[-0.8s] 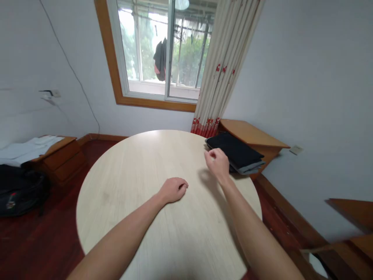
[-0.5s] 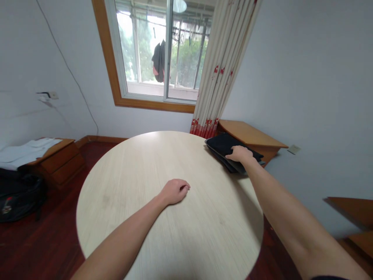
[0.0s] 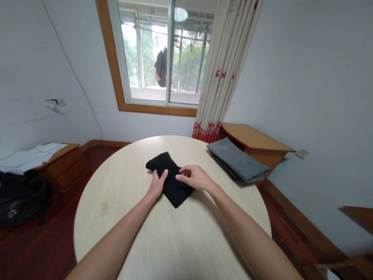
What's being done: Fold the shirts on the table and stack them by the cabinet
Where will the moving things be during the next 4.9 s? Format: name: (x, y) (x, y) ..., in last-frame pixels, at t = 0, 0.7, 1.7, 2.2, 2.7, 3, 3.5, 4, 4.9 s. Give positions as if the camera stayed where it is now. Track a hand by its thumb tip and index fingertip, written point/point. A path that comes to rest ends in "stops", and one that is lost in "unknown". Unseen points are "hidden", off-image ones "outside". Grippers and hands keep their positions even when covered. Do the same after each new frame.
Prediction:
black polo shirt: (171, 178) (184, 176) (177, 177) (171, 173) (171, 174) (175, 177) (172, 173) (173, 174) (159, 203)
right hand: (179, 175)/(181, 172) (188, 178)/(188, 170) (193, 171)/(193, 170) (185, 179)/(179, 174) (182, 183)/(179, 181) (198, 169)/(199, 168) (226, 160)/(228, 159) (199, 184)/(194, 165) (213, 163)/(213, 161)

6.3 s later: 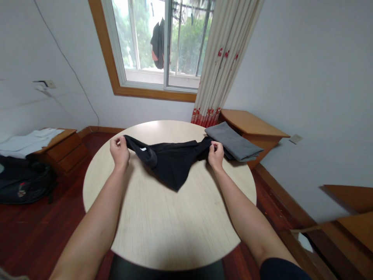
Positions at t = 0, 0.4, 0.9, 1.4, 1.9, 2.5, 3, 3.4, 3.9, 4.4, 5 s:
black polo shirt: (172, 160) (173, 165) (170, 160) (173, 178) (180, 191) (180, 186) stops
left hand: (121, 136)/(122, 138) (169, 163)/(164, 152) (158, 160)/(161, 156) (166, 167)/(164, 158) (168, 166)/(172, 165) (141, 143)/(145, 143) (164, 170)/(158, 156) (144, 155)/(136, 154) (165, 160)/(164, 153) (165, 162)/(165, 159) (166, 162)/(165, 159)
right hand: (213, 145)/(211, 143) (201, 147)/(202, 144) (191, 155)/(192, 153) (184, 160)/(183, 158) (183, 170)/(178, 165) (205, 147)/(204, 144) (190, 159)/(190, 156) (198, 155)/(201, 158) (197, 159)/(196, 152) (195, 155)/(196, 162) (190, 162)/(186, 154)

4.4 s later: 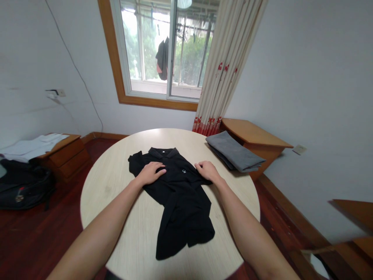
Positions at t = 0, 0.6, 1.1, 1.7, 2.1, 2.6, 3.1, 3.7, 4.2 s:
black polo shirt: (180, 196) (180, 196) (182, 198) (181, 199) (181, 198) (182, 196) (179, 197) (168, 192) (168, 189)
left hand: (166, 170)/(165, 168) (166, 171)/(166, 168) (169, 178)/(171, 171) (169, 178)/(171, 173) (169, 178)/(171, 173) (156, 177)/(152, 164) (151, 160)/(150, 155) (148, 174)/(143, 159) (161, 172)/(159, 166)
right hand: (196, 164)/(197, 172) (190, 171)/(187, 163) (204, 160)/(199, 158) (192, 169)/(193, 164) (191, 170)/(184, 165) (208, 161)/(206, 155) (192, 170)/(192, 165) (198, 176)/(200, 161) (200, 165)/(200, 165)

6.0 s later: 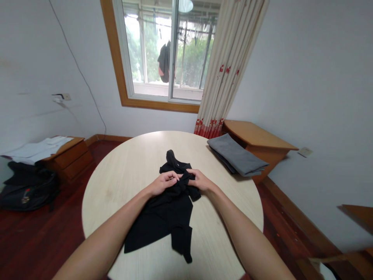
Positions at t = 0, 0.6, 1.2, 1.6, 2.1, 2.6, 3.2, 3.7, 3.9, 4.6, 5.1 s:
black polo shirt: (168, 206) (186, 186) (180, 173) (187, 172) (141, 133) (128, 152) stops
gray printed shirt: (237, 155) (237, 155) (237, 155) (237, 155) (237, 155) (237, 155) (233, 147) (181, 166) (181, 169) (179, 171) (178, 172)
left hand: (179, 179)/(179, 182) (172, 191)/(171, 171) (155, 163)/(157, 158) (174, 194)/(174, 180) (119, 147)/(116, 136) (138, 163)/(132, 154) (168, 170)/(168, 169) (170, 169)/(164, 155) (173, 175)/(164, 155) (148, 156)/(146, 153) (164, 170)/(166, 161)
right hand: (182, 182)/(179, 178) (208, 156)/(208, 154) (208, 156)/(208, 156) (211, 156)/(211, 155) (165, 120)/(167, 120) (194, 151)/(195, 148) (235, 154)/(235, 149) (198, 161)/(197, 159) (191, 168)/(196, 156) (209, 158)/(213, 154) (201, 164)/(201, 159)

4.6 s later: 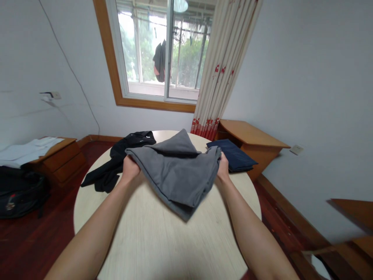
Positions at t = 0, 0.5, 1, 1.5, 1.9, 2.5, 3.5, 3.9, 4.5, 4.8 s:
gray printed shirt: (178, 171) (176, 173) (175, 170) (168, 163) (161, 175) (168, 188) (166, 168) (167, 164) (179, 179) (181, 176)
left hand: (145, 156)/(143, 153) (162, 170)/(163, 162) (169, 177)/(170, 180) (134, 146)/(135, 150) (102, 145)/(105, 142) (157, 180)/(156, 169) (143, 155)/(139, 154) (135, 149)/(127, 147) (169, 195)/(170, 167) (157, 167)/(160, 155)
right hand: (207, 158)/(211, 153) (199, 163)/(199, 159) (197, 162)/(197, 160) (213, 152)/(212, 151) (216, 153)/(214, 154) (185, 178)/(185, 172) (185, 177)/(185, 162) (200, 162)/(196, 159) (201, 176)/(197, 160) (201, 168)/(199, 164)

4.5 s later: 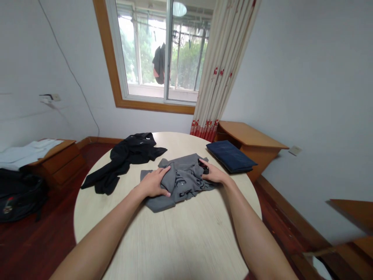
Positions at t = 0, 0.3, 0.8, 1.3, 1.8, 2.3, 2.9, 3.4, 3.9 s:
gray printed shirt: (180, 180) (181, 177) (138, 120) (122, 158) stops
navy blue shirt: (231, 156) (231, 156) (231, 156) (231, 156) (232, 154) (171, 167) (175, 168) (177, 169) (180, 160)
left hand: (169, 197)/(170, 169) (157, 169)/(160, 156) (108, 140)/(110, 122) (158, 167)/(157, 157) (169, 180)/(170, 176) (167, 180)/(165, 161) (159, 171)/(157, 162) (155, 167)/(161, 168) (150, 165)/(155, 168)
right hand: (201, 177)/(197, 161) (201, 169)/(198, 165) (171, 108)/(170, 104) (190, 160)/(189, 158) (230, 162)/(230, 158) (183, 179)/(181, 171) (188, 174)/(190, 163) (190, 170)/(188, 161) (199, 164)/(198, 159)

